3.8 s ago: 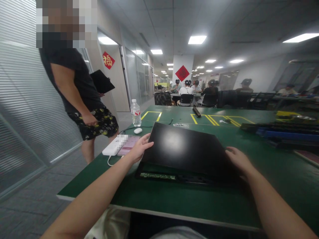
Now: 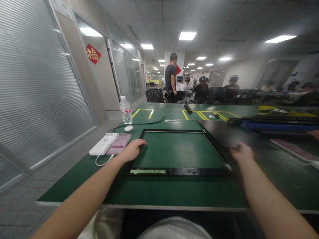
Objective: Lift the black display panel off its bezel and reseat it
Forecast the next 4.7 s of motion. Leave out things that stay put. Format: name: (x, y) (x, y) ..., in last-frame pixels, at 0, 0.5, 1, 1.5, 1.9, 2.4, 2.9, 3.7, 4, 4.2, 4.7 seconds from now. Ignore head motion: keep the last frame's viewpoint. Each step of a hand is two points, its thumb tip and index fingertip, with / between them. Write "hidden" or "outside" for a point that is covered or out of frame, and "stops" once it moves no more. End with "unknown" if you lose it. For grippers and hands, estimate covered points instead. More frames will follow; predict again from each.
black display panel: (227, 133) (223, 131) (196, 131) (187, 138) (180, 140) (173, 140) (172, 140) (173, 142) stops
left hand: (138, 149)/(147, 146) (138, 148)/(146, 143) (141, 136)/(142, 133) (141, 137)/(143, 138) (140, 138)/(137, 137) (138, 137)/(137, 136) (140, 139)/(138, 137) (142, 140)/(138, 139) unknown
right hand: (236, 143)/(239, 139) (235, 138)/(238, 137) (228, 137)/(226, 134) (222, 139)/(222, 139) unknown

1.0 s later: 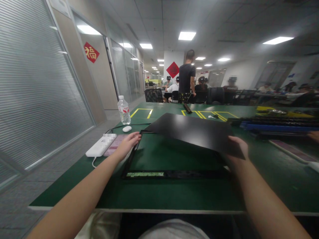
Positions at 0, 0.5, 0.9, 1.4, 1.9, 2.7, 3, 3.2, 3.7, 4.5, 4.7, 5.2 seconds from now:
black display panel: (195, 131) (186, 139) (179, 141) (172, 140) (171, 141) (172, 143) (171, 143) (173, 144) stops
left hand: (140, 136)/(141, 134) (139, 138)/(141, 138) (138, 139)/(135, 138) (137, 138)/(135, 137) (138, 140)/(136, 138) (140, 141)/(136, 140) unknown
right hand: (228, 137)/(225, 135) (221, 140)/(221, 139) unknown

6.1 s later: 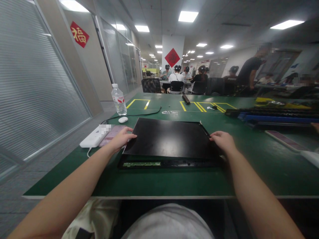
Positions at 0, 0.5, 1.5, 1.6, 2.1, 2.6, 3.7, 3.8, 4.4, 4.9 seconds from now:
left hand: (138, 137)/(134, 132) (139, 133)/(134, 130) (138, 140)/(134, 139) (138, 140)/(134, 139) (138, 140)/(134, 138) (138, 141)/(135, 139) (136, 160)/(147, 143) (136, 160)/(147, 143) (136, 159)/(148, 144) (137, 141)/(138, 136)
right hand: (213, 138)/(210, 137) (213, 138)/(210, 137) (213, 138)/(210, 137) (213, 138)/(210, 137) (213, 139)/(210, 137) (213, 138)/(210, 137) (203, 141)/(198, 136) (203, 141)/(198, 137) (204, 141)/(198, 138) (208, 138)/(205, 135)

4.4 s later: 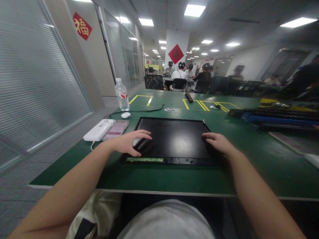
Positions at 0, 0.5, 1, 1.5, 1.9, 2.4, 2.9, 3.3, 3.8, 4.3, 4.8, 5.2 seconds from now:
left hand: (139, 154)/(151, 140) (140, 137)/(141, 132) (135, 135)/(140, 133) (134, 136)/(140, 132) (135, 135)/(139, 132) (141, 135)/(142, 130) (140, 133)/(140, 130) (140, 133)/(140, 130) (137, 132)/(140, 127) (134, 131)/(133, 131) (135, 132)/(136, 131) (134, 130)/(137, 131)
right hand: (207, 140)/(201, 136) (212, 137)/(208, 134) (215, 141)/(210, 138) (216, 142)/(210, 139) (216, 142)/(210, 139) (215, 142)/(210, 139) (215, 141)/(210, 139) (215, 142)/(210, 139) (215, 140)/(210, 139) stops

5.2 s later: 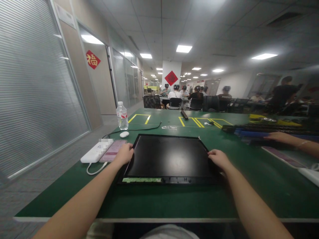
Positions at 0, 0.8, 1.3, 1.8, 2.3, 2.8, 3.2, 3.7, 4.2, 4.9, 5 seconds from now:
black display panel: (169, 154) (170, 153) (170, 153) (169, 151) (169, 150) (170, 149) (171, 142) (174, 145) (204, 136) (226, 142) (226, 142)
left hand: (132, 150)/(135, 151) (138, 145)/(133, 141) (142, 151)/(140, 144) (144, 149)/(140, 141) (143, 147)/(143, 139) (142, 144)/(142, 134) (135, 141)/(136, 133) (136, 139)/(138, 137) (142, 154)/(141, 147) (142, 157)/(143, 153) (142, 157)/(143, 153)
right hand: (210, 157)/(207, 156) (211, 157)/(208, 156) (211, 156)/(207, 155) (211, 157)/(207, 156) (211, 155)/(208, 152) (208, 150)/(206, 152) (217, 139)/(211, 141) (216, 144)/(212, 147) (231, 144)/(231, 145) (241, 148)/(243, 149) (241, 147)/(243, 149)

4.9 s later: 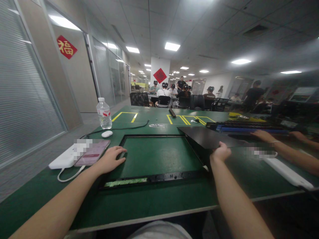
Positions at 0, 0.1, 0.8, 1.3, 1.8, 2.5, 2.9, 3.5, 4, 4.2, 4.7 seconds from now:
black display panel: (208, 137) (208, 138) (205, 138) (204, 139) (204, 139) (204, 139) (203, 138) (204, 136) (194, 132) (184, 133) (173, 137)
left hand: (126, 158)/(127, 153) (126, 158)/(127, 153) (126, 158)/(127, 153) (126, 158)/(127, 153) (125, 158)/(127, 153) (126, 159)/(127, 153) (126, 159)/(127, 153) (126, 159)/(127, 153) (126, 153)/(126, 147) (124, 146)/(123, 141) (119, 141)/(122, 138)
right hand: (220, 142)/(222, 143) (220, 142)/(222, 144) (213, 146)/(216, 145) (211, 147)/(213, 144) unknown

